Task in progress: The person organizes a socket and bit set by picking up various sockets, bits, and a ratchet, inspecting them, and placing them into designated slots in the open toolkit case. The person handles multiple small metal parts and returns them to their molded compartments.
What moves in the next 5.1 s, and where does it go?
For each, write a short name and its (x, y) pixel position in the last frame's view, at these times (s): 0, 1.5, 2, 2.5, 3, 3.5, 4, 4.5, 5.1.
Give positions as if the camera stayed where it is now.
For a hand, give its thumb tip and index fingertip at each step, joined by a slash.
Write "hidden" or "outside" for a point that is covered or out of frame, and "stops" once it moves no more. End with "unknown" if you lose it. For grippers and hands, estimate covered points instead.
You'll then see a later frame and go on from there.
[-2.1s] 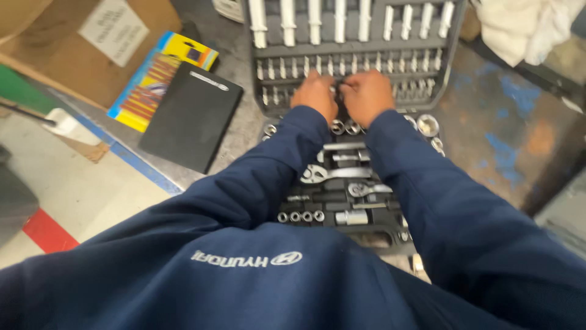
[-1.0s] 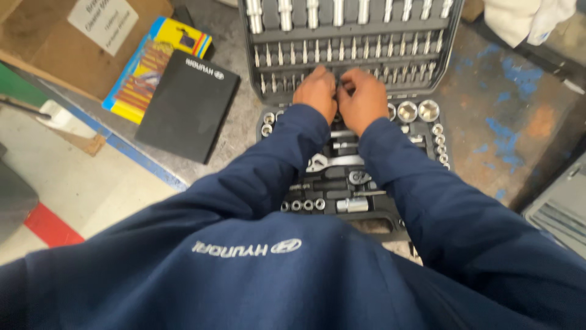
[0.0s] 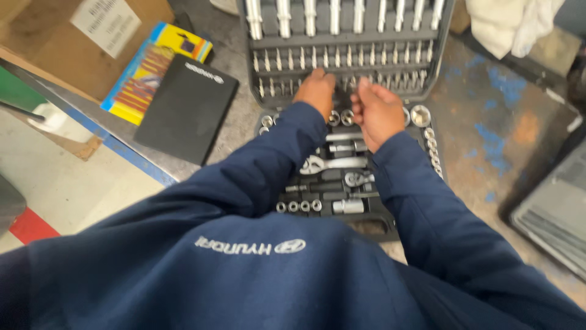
small steel hex bit: hidden (250, 125) (239, 132) (276, 106) (336, 84) (333, 81) hidden hidden hidden
small steel hex bit: hidden hidden hidden hidden (302, 116) (291, 126) (297, 121) (303, 117) (326, 84)
left hand: (326, 90)/(328, 87) (239, 135)/(238, 129) (236, 140)/(235, 130) (251, 119)/(246, 113) (307, 122)/(300, 117) (296, 131)/(290, 125) (297, 142)/(291, 135) (305, 124)/(297, 99) (302, 124)/(291, 111)
right hand: (362, 83)/(356, 93) (254, 134)/(251, 128) (250, 133)/(246, 131) (281, 110)/(283, 101) (337, 86)/(337, 79) (334, 88)/(335, 77) (337, 86)/(349, 84) (310, 129)/(308, 119) (326, 78)/(326, 79)

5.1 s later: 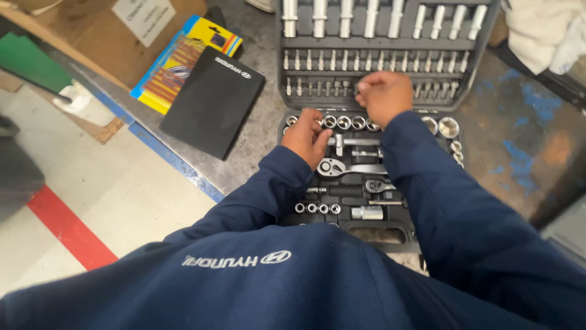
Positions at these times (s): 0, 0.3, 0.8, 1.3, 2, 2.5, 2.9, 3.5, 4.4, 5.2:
right hand: (358, 83)/(358, 85) (356, 86)/(359, 84) (356, 92)/(362, 88) (356, 92)/(378, 82) (360, 91)/(362, 90) (357, 95)/(367, 98) (356, 89)/(358, 82) (359, 85)/(361, 85) (382, 92)/(383, 89) (374, 78)/(379, 83)

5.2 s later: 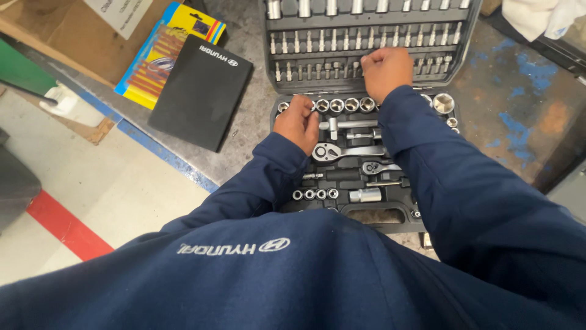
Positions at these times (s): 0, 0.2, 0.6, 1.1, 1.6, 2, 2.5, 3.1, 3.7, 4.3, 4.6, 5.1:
short steel screwdriver bit: hidden hidden hidden hidden hidden hidden (384, 64) (364, 207) outside outside outside outside
short steel screwdriver bit: hidden hidden hidden (374, 72) (332, 121) (328, 109) (324, 105) (298, 193) outside hidden hidden hidden
left hand: (316, 114)/(310, 107) (315, 116)/(309, 109) (314, 114)/(309, 107) (314, 117)/(308, 111) (328, 122)/(328, 116) (323, 111)/(331, 93) (324, 112)/(327, 84) (300, 211)/(298, 180) outside outside outside outside
right hand: (364, 60)/(369, 65) (361, 63)/(368, 70) (362, 75)/(368, 73) (377, 76)/(376, 70) (364, 79)/(361, 81) (368, 69)/(378, 76) (385, 68)/(386, 70) (391, 217)/(370, 186) outside outside outside outside

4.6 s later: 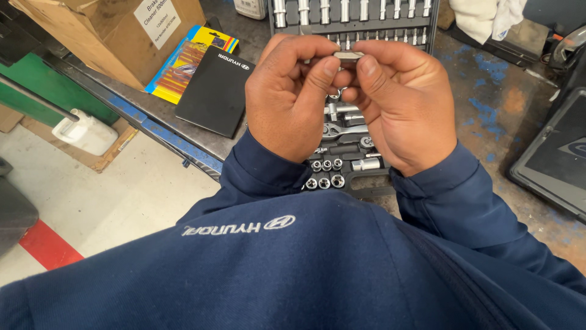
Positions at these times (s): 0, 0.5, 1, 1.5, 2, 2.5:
short steel screwdriver bit: (348, 56) (343, 51) (345, 84) (347, 69) (343, 54) (340, 47)
left hand: (331, 61)/(332, 55) (328, 57)/(328, 46) (339, 89)/(338, 82) (337, 78)/(342, 67) (335, 63)/(337, 53) (332, 53)/(334, 41)
right hand: (368, 62)/(356, 48) (356, 65)/(352, 42) (361, 80)/(352, 79) (360, 70)/(351, 67) (359, 51)/(349, 57) (353, 48)/(344, 46)

